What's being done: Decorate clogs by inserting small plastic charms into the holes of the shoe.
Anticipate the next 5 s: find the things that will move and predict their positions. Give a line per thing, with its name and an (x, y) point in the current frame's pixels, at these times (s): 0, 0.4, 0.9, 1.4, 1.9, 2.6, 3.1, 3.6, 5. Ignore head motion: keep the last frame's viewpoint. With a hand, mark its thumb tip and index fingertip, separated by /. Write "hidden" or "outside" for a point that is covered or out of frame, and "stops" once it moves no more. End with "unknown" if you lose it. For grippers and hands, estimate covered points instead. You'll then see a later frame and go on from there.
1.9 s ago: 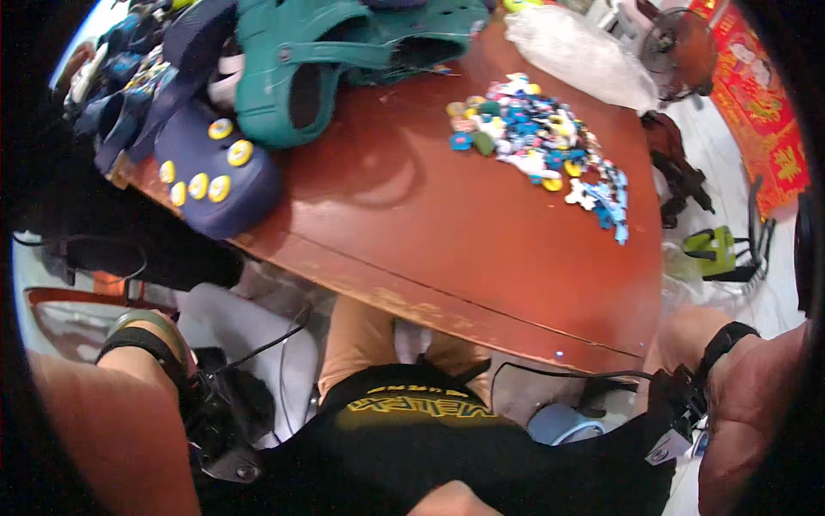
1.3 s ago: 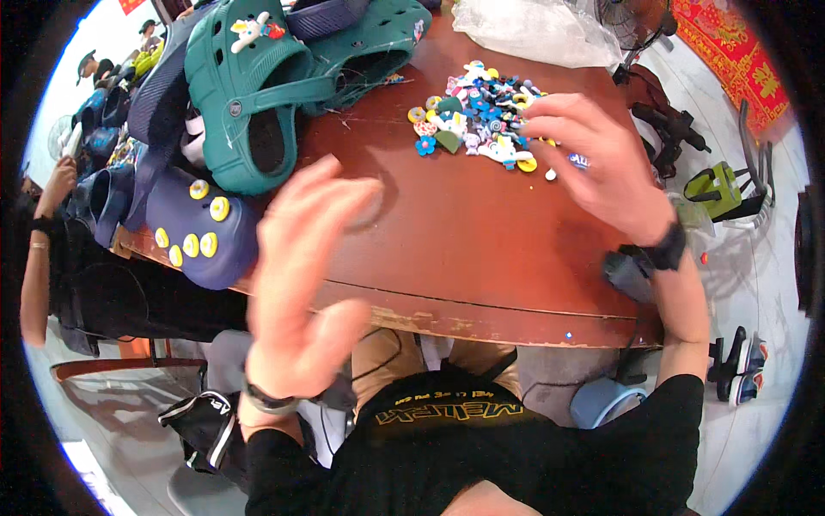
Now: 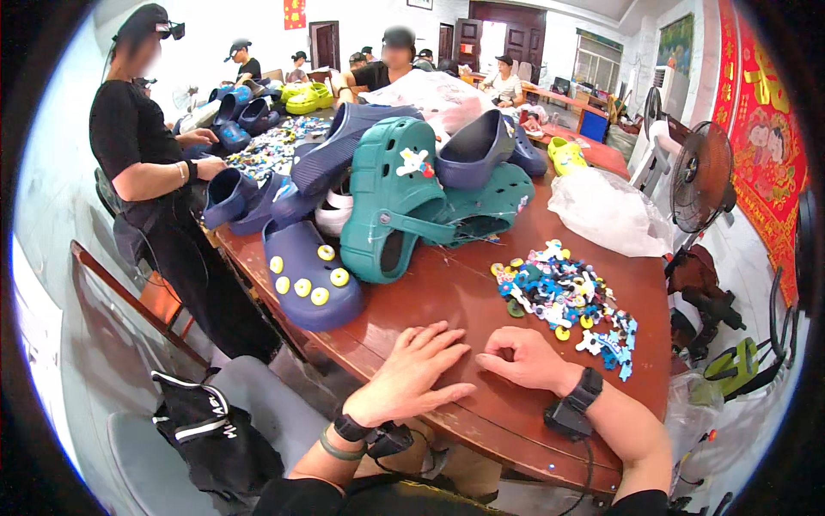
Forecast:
navy blue clog: (474, 150) (474, 150) (474, 150) (474, 150) (471, 142) (485, 272) (490, 369) (479, 373) (473, 368)
white and blue rabbit charm: hidden hidden hidden hidden hidden (481, 186) (563, 348) (539, 380) (547, 374)
blue Alice banner charm: hidden hidden hidden hidden hidden (443, 255) (506, 347) (501, 348) (514, 346)
small teal charm: hidden hidden hidden hidden hidden (516, 161) (593, 366) hidden hidden
white and blue rabbit charm: hidden hidden hidden hidden hidden (546, 261) (547, 416) (501, 400) (495, 400)
round yellow clock charm: hidden hidden hidden hidden hidden (553, 201) (574, 403) (525, 427) (531, 424)
left hand: (466, 393)/(464, 347) (466, 409)/(474, 360) (469, 415)/(477, 363) (456, 424)/(476, 375) (454, 422)/(467, 379) (436, 401)/(426, 336) (376, 360)/(403, 326) (477, 418)/(448, 368) (498, 408)/(468, 365)
right hand: (479, 362)/(490, 363) (484, 360)/(495, 363) (477, 359)/(487, 360) (480, 255)/(484, 225) (458, 193)/(465, 171) (462, 460)/(447, 437) (551, 395)/(578, 324) (526, 403)/(533, 359) (541, 393)/(536, 360)

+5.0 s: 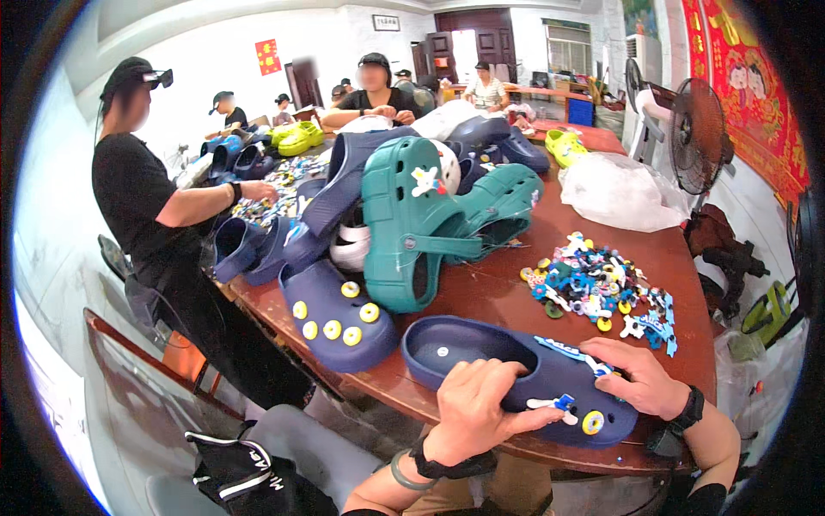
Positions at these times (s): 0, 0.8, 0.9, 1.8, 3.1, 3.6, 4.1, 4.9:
navy blue clog: (522, 377) (521, 374) (523, 373) (528, 378) (536, 354) (528, 360) stops
white and blue rabbit charm: (597, 366) (599, 365) (598, 365) (568, 327) hidden hidden hidden hidden
blue Alice banner charm: (558, 347) (558, 347) (558, 347) (551, 352) (579, 318) stops
small teal charm: hidden hidden hidden (622, 392) (622, 392) (616, 372) (609, 355) (617, 315)
left hand: (554, 411)/(517, 376) (556, 406)/(518, 372) (554, 405)/(517, 373) (555, 424)/(514, 399) (561, 392)/(519, 365) (558, 402)/(518, 375) stops
right hand: (595, 387)/(583, 354) (595, 383)/(585, 349) (595, 381)/(584, 349) (563, 349)/(553, 335) (609, 293)/(605, 288) (614, 376)/(595, 351) (614, 363)/(606, 353) (623, 317)/(613, 314)

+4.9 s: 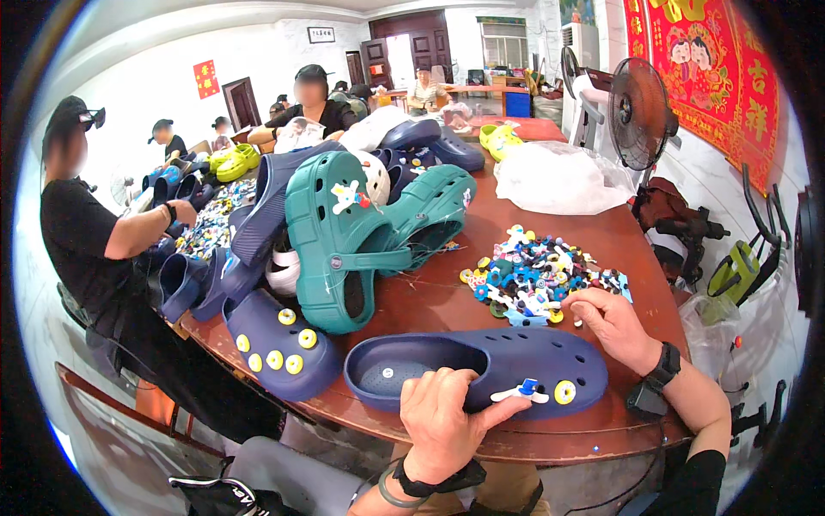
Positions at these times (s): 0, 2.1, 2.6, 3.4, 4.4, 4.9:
navy blue clog: (477, 368) (469, 364) (481, 365) (466, 351) (478, 353) (469, 365)
white and blue rabbit charm: (523, 391) (523, 391) (523, 391) (520, 368) (519, 289) hidden
round yellow clock charm: (565, 392) (565, 392) (565, 392) hidden (564, 356) (603, 288)
left hand: (520, 401)/(472, 380) (527, 388)/(485, 369) (540, 389)/(498, 367) (493, 371)/(480, 348) (478, 371)/(467, 356) (497, 382)/(467, 340)

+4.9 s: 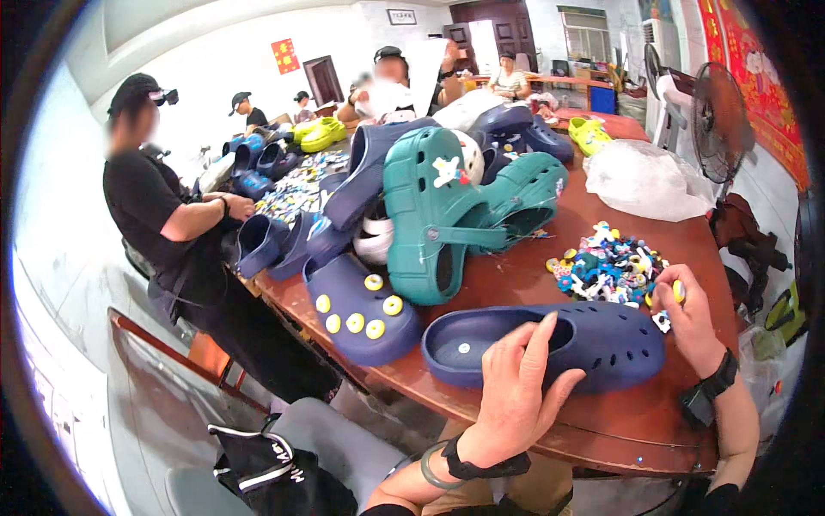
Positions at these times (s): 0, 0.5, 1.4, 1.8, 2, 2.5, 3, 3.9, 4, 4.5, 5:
navy blue clog: (548, 346) (553, 354) (563, 363) (561, 358) (554, 365) (549, 362) (551, 363) (552, 371) (554, 373) (546, 381) (557, 353)
round yellow clock charm: (678, 292) (654, 275) hidden hidden hidden hidden hidden hidden hidden hidden hidden
blue Alice banner charm: (679, 313) (679, 313) (679, 313) (672, 304) (664, 296) (645, 303) (572, 332) (578, 331) (579, 337) (566, 350) (566, 315)
left hand: (569, 368)/(551, 320) (534, 392)/(500, 372) (544, 415)/(497, 382) (546, 418)/(503, 384) (542, 426)/(501, 398) (542, 424)/(507, 394) (553, 415)/(519, 389) (543, 421)/(505, 397) (544, 425)/(506, 402) (541, 435)/(500, 411) (534, 393)/(503, 359)
right hand: (659, 288)/(660, 290) (653, 287)/(648, 268) (675, 314)/(678, 302) (668, 312)/(666, 301) (667, 302)/(667, 296) (649, 321)/(640, 304) (591, 344)/(584, 335) (595, 338)/(584, 328) (597, 349)/(588, 339) (595, 366)/(579, 357) (675, 268)/(673, 264)

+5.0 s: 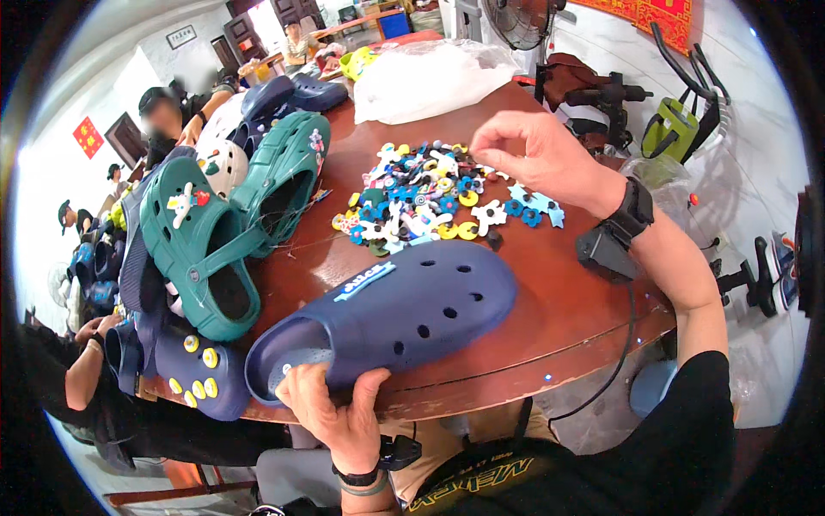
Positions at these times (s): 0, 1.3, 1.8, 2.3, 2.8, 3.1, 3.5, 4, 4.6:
navy blue clog: (383, 320) (350, 309) (354, 322) (352, 314) (355, 315) (346, 327) (344, 324) (371, 313) (346, 328)
blue Alice banner charm: (365, 280) (349, 259) (362, 269) (356, 265) (356, 265) (354, 269) (353, 265) (377, 252) (354, 270)
blue flower charm: hidden (416, 303) (431, 297) (414, 306) (416, 303) (413, 306) (411, 302) (439, 300) (408, 324)
left hand: (386, 371)/(326, 360) (359, 343)/(329, 329) (399, 345)/(370, 343) (413, 309)/(366, 318) (415, 305)/(369, 314) (415, 306)/(366, 317) (413, 312)/(361, 303) (420, 336)/(368, 318) (396, 353)/(347, 352)
right hand: (479, 158)/(476, 155) (446, 302)/(418, 304) (476, 306)/(443, 309) (463, 294)/(442, 278) (481, 300)/(450, 285) (513, 221)/(509, 209) (532, 223)/(517, 199) (547, 221)/(531, 207) (462, 314)/(429, 304)

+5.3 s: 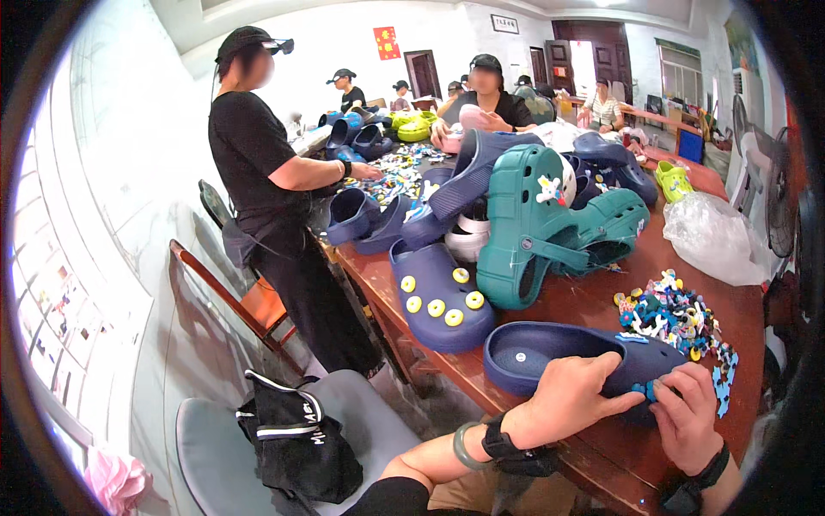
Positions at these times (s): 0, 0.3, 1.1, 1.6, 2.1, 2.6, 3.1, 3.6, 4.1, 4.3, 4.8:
blue Alice banner charm: (632, 338) (632, 339) (630, 342) (635, 347) (609, 340) (618, 346) (620, 345) (617, 343) (616, 341) (612, 342) (601, 338)
blue flower charm: (638, 391) (637, 394) (628, 396) (624, 404) (586, 406) (600, 409) (605, 407) (598, 410) (599, 406) (595, 406) (579, 399)
blue flower charm: (654, 390) (649, 393) (643, 396) (642, 404) (610, 405) (622, 407) (627, 406) (621, 408) (622, 404) (618, 405) (601, 399)
white and blue rabbit charm: hidden hidden hidden hidden (708, 372) (700, 360) (688, 373) (678, 352) (662, 360) (655, 360) (649, 359)
left hand: (636, 396)/(606, 376) (636, 398)/(594, 387) (624, 400)/(592, 378) (589, 419)/(588, 375) (545, 404)/(547, 370) (567, 411)/(559, 384) (567, 411)/(561, 383) (562, 409)/(555, 386) (561, 408)/(554, 384) (558, 407)/(550, 384) (538, 394)/(537, 374)
right hand: (657, 412)/(659, 390) (651, 430)/(653, 400) (683, 407)/(684, 382) (686, 401)/(688, 376) (693, 377)/(700, 369) (695, 375)/(698, 350) (683, 388)/(686, 373) (679, 364)/(680, 352) (670, 377)/(662, 368) (669, 376)/(657, 369) (728, 349)/(728, 345)

